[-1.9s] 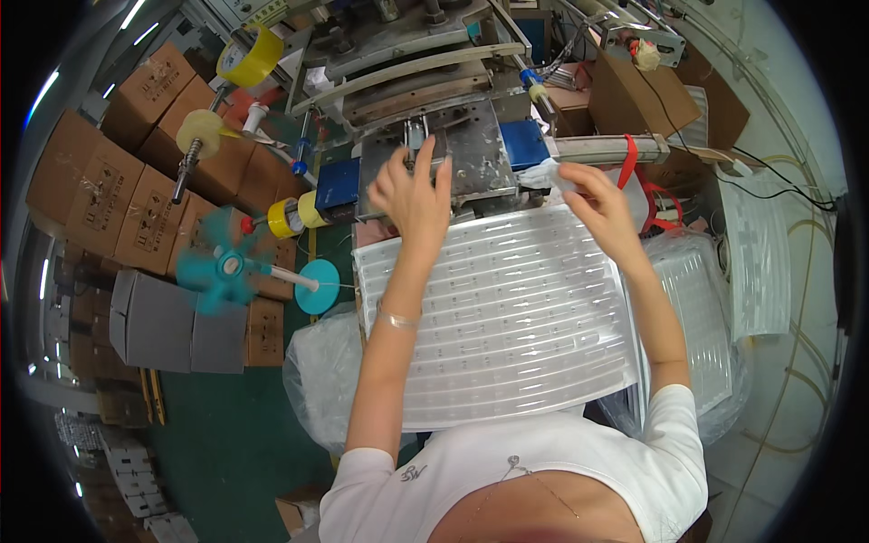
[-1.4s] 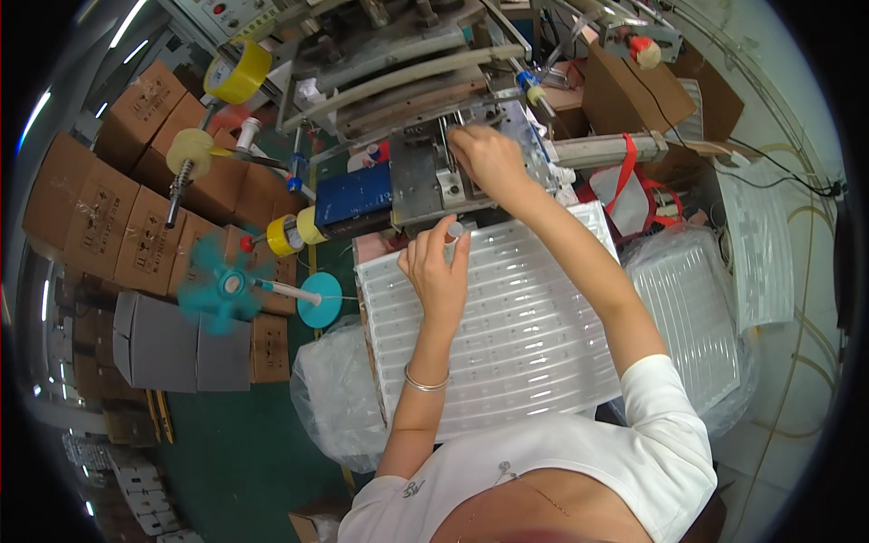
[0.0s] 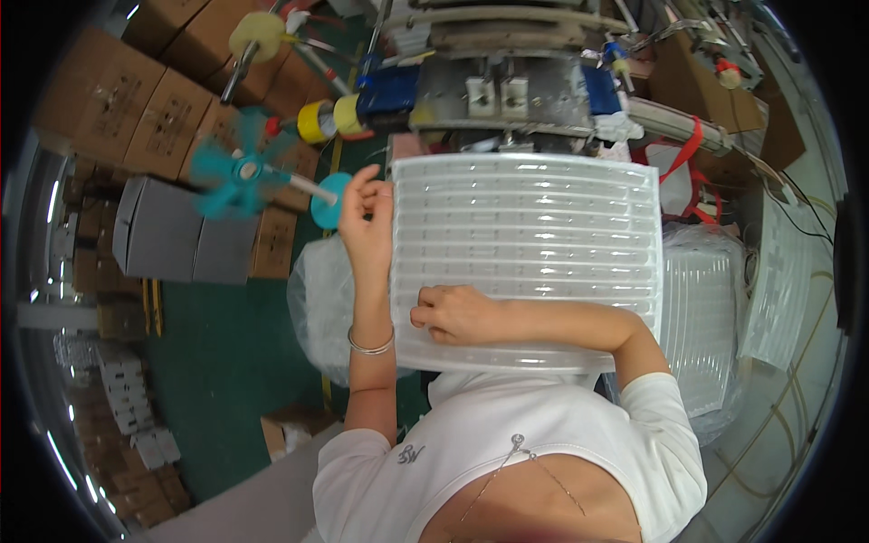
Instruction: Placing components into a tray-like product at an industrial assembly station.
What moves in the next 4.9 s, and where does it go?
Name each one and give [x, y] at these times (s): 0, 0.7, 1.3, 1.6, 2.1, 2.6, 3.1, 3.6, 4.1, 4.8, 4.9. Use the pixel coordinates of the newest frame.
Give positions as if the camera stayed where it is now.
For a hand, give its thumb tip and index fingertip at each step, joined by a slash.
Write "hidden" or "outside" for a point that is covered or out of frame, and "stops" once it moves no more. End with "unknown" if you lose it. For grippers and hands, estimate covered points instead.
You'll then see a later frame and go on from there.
clear plastic tube: [497, 71] [522, 42] [326, 225] [329, 238] [381, 208] hidden hidden hidden hidden hidden hidden
clear plastic tube: hidden [548, 63] [509, 69] [509, 69] [509, 69] [492, 48] [446, 143] [410, 315] [441, 316] hidden hidden
clear plastic tube: hidden hidden hidden hidden [523, 175] [584, 105] [532, 48] [504, 64] [504, 64] [504, 64] [507, 43]
left hand: [386, 188]/[376, 169] [531, 86]/[526, 67] [370, 209]/[368, 197] [349, 221]/[355, 207] [396, 208]/[397, 200] [509, 92]/[496, 68] [450, 161]/[445, 136] [412, 327]/[412, 310] [439, 331]/[445, 316] [488, 142]/[480, 112] [524, 81]/[515, 52]
right hand: [438, 322]/[426, 319] [554, 82]/[551, 64] [518, 169]/[510, 151] [412, 339]/[398, 325] [512, 187]/[508, 167] [584, 134]/[580, 111] [535, 61]/[535, 49] [480, 279]/[461, 263] [485, 283]/[473, 268] [600, 145]/[601, 121] [588, 124]/[591, 101]

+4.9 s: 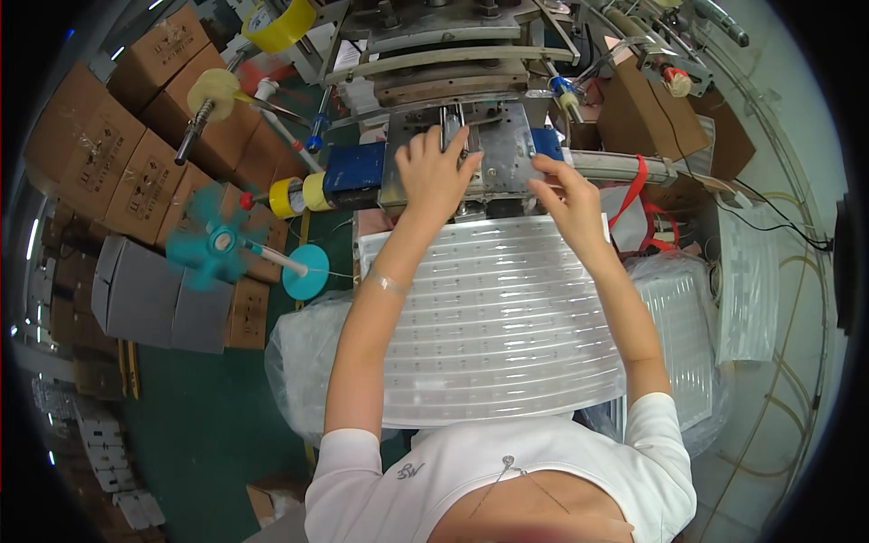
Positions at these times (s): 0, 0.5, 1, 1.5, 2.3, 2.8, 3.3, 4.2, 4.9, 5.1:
clear plastic tube: [451, 129] [393, 235] [352, 310] [389, 299] hidden hidden hidden hidden hidden hidden
clear plastic tube: [540, 176] [480, 130] [473, 144] [473, 144] [459, 124] [405, 301] [433, 378] hidden hidden hidden
clear plastic tube: hidden hidden hidden [460, 337] [547, 177] [482, 132] [448, 158] [448, 158] [449, 247] [448, 270]
clear plastic tube: hidden hidden hidden hidden hidden hidden hidden [541, 207] [484, 127] [482, 135]
left hand: [473, 154]/[463, 128] [410, 245]/[398, 224] [358, 308]/[353, 303] [388, 299]/[385, 289] [479, 154]/[461, 131] [431, 294]/[429, 268] [430, 392]/[435, 380] [451, 207]/[441, 182] [458, 258]/[447, 238] [459, 275]/[450, 256]
right hand: [533, 187]/[534, 165] [479, 143]/[481, 122] [449, 383]/[434, 375] [451, 353]/[445, 336] [527, 189]/[529, 166] [481, 137]/[485, 121] [481, 384]/[470, 379] [540, 224]/[536, 201] [482, 136]/[486, 124] [506, 154]/[518, 128]

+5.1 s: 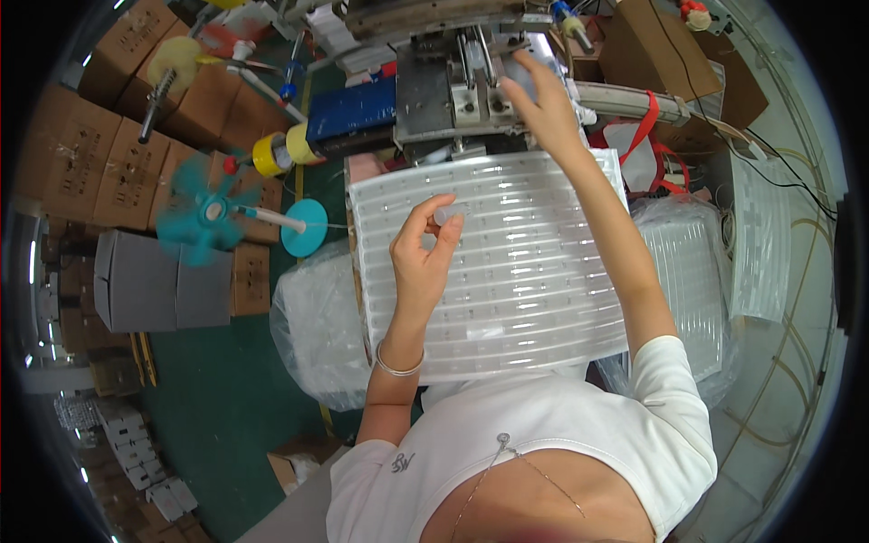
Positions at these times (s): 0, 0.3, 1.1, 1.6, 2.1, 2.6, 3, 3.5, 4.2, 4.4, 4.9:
clear plastic tube: [444, 214] [444, 227] [423, 225] hidden hidden hidden hidden hidden hidden hidden hidden
clear plastic tube: [475, 57] [475, 57] [475, 57] [445, 54] [444, 256] [498, 322] [518, 321] hidden hidden hidden hidden
clear plastic tube: hidden hidden [547, 166] [543, 86] [481, 49] [481, 61] [481, 61] [481, 61] [481, 61] [481, 61] [428, 49]
clear plastic tube: hidden hidden hidden hidden hidden hidden hidden [543, 316] [537, 278] [533, 249] [548, 141]
left hand: [459, 218]/[449, 198] [420, 223]/[431, 213] [430, 221]/[433, 203] [469, 86]/[459, 66] [471, 255]/[467, 227] [475, 342]/[489, 325] [507, 338]/[517, 321] [501, 339]/[508, 324] [441, 266]/[441, 247] [428, 246]/[427, 226] [453, 85]/[437, 67]
right hand: [504, 85]/[517, 57] [531, 255]/[522, 238] [524, 174]/[521, 161] [525, 104]/[527, 83] [487, 76]/[492, 52] [538, 334]/[526, 328] [541, 331]/[537, 327] [543, 329]/[532, 314] [525, 283]/[519, 271] [531, 262]/[520, 245] [554, 155]/[551, 137]

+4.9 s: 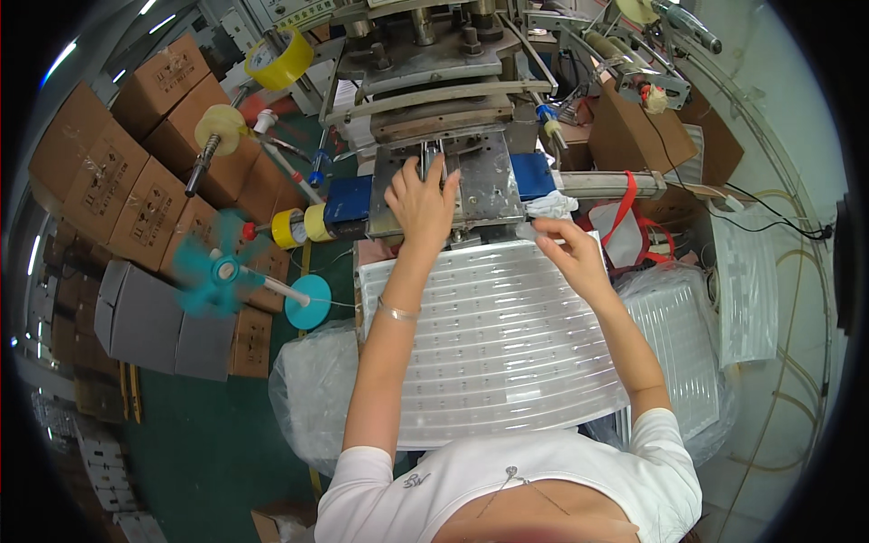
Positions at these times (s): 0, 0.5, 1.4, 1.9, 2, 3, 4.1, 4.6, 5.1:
clear plastic tube: [433, 159] [457, 248] [442, 292] [450, 268] hidden hidden hidden hidden hidden
clear plastic tube: [530, 231] [472, 153] [426, 179] [426, 179] [426, 179] [546, 382] hidden hidden hidden
clear plastic tube: hidden hidden [531, 385] [539, 267] [541, 254] [476, 158] [476, 158] [456, 154] [473, 263]
clear plastic tube: hidden hidden hidden hidden hidden hidden [574, 251] [496, 172] [473, 157]
left hand: [453, 181]/[440, 165] [466, 261]/[457, 241] [413, 288]/[421, 277] [450, 276]/[450, 257] [447, 266]/[443, 245] [526, 396]/[532, 381] [503, 339]/[506, 308] [462, 180]/[456, 162] [485, 266]/[474, 249]
right hand: [537, 242]/[536, 226] [470, 169]/[470, 157] [551, 397]/[540, 394] [537, 277]/[539, 265] [534, 265]/[536, 258] [499, 193]/[506, 163] [574, 261]/[569, 245] [496, 188]/[497, 169] [490, 177]/[494, 158]

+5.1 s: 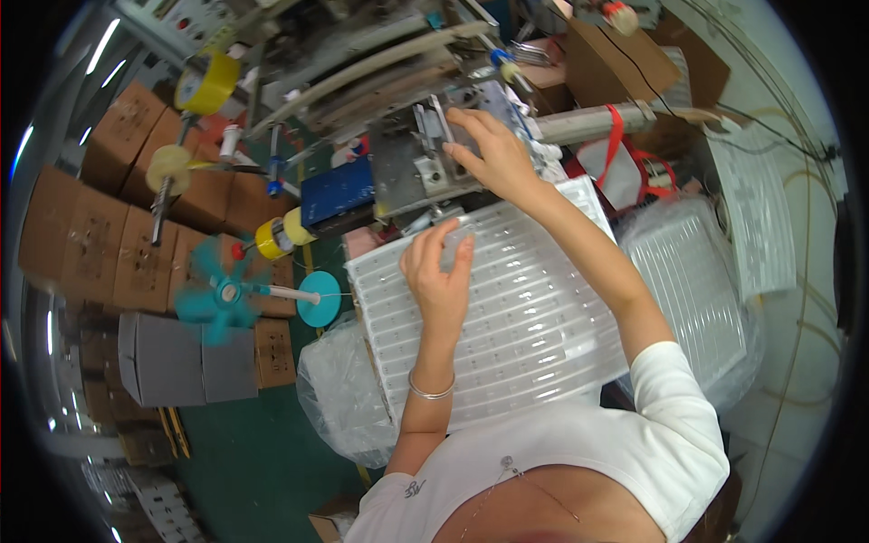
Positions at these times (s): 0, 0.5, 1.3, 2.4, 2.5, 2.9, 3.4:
clear plastic tube: [451, 242] [470, 260] [476, 276] hidden hidden hidden hidden
clear plastic tube: [432, 125] [432, 125] [432, 125] [432, 125] [432, 125] [406, 125] [519, 295]
clear plastic tube: hidden hidden [593, 327] [552, 216] [539, 201] [497, 163] [433, 125]
left hand: [467, 240]/[452, 224] [465, 263]/[465, 246] [482, 277]/[483, 264] [447, 275]/[447, 256] [431, 264]/[427, 240] [433, 148]/[418, 131] [530, 306]/[524, 277]
right hand: [455, 143]/[455, 122] [602, 348]/[593, 344] [602, 341]/[598, 339] [548, 229]/[550, 216] [535, 219]/[533, 205] [489, 175]/[485, 155] [444, 140]/[442, 117]

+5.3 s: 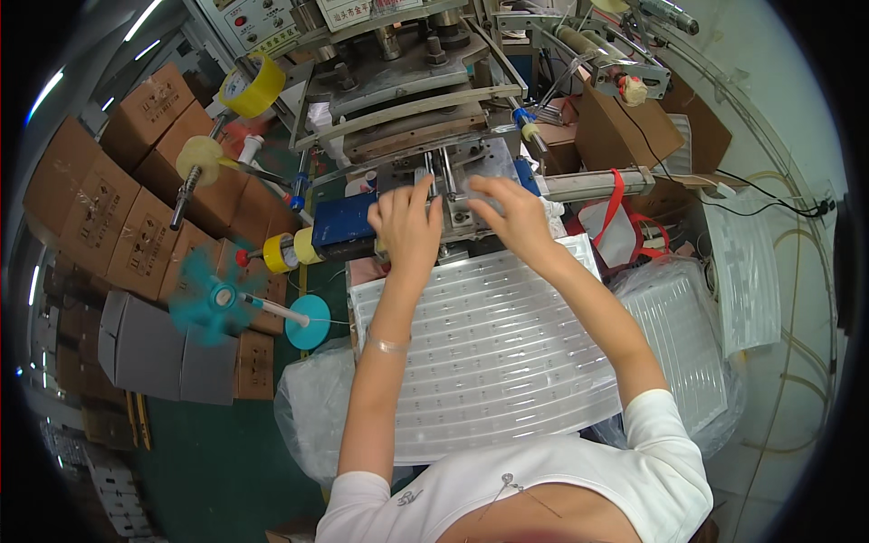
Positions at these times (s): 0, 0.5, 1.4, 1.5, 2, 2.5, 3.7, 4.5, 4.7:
clear plastic tube: [434, 174] [498, 309] [348, 367] [312, 380] hidden hidden hidden hidden hidden
clear plastic tube: [474, 190] [454, 173] [454, 173] [454, 173] [454, 173] [434, 196] [326, 387] hidden hidden
clear plastic tube: hidden hidden hidden hidden [466, 330] [472, 189] [452, 186] [426, 166] [428, 262]
clear plastic tube: hidden hidden hidden hidden hidden hidden [380, 443] [495, 194] [451, 174]
left hand: [439, 202]/[428, 184] [507, 314]/[499, 292] [368, 361]/[363, 346] [321, 371]/[316, 360] [401, 282]/[393, 266] [448, 225]/[439, 209] [332, 388]/[331, 380] [451, 193]/[434, 176] [432, 270]/[429, 246]
right hand: [474, 204]/[476, 185] [486, 195]/[487, 173] [470, 393]/[452, 384] [427, 432]/[406, 426] [464, 348]/[455, 325] [471, 201]/[468, 182] [397, 444]/[384, 437] [494, 206]/[497, 187] [452, 188]/[451, 172]

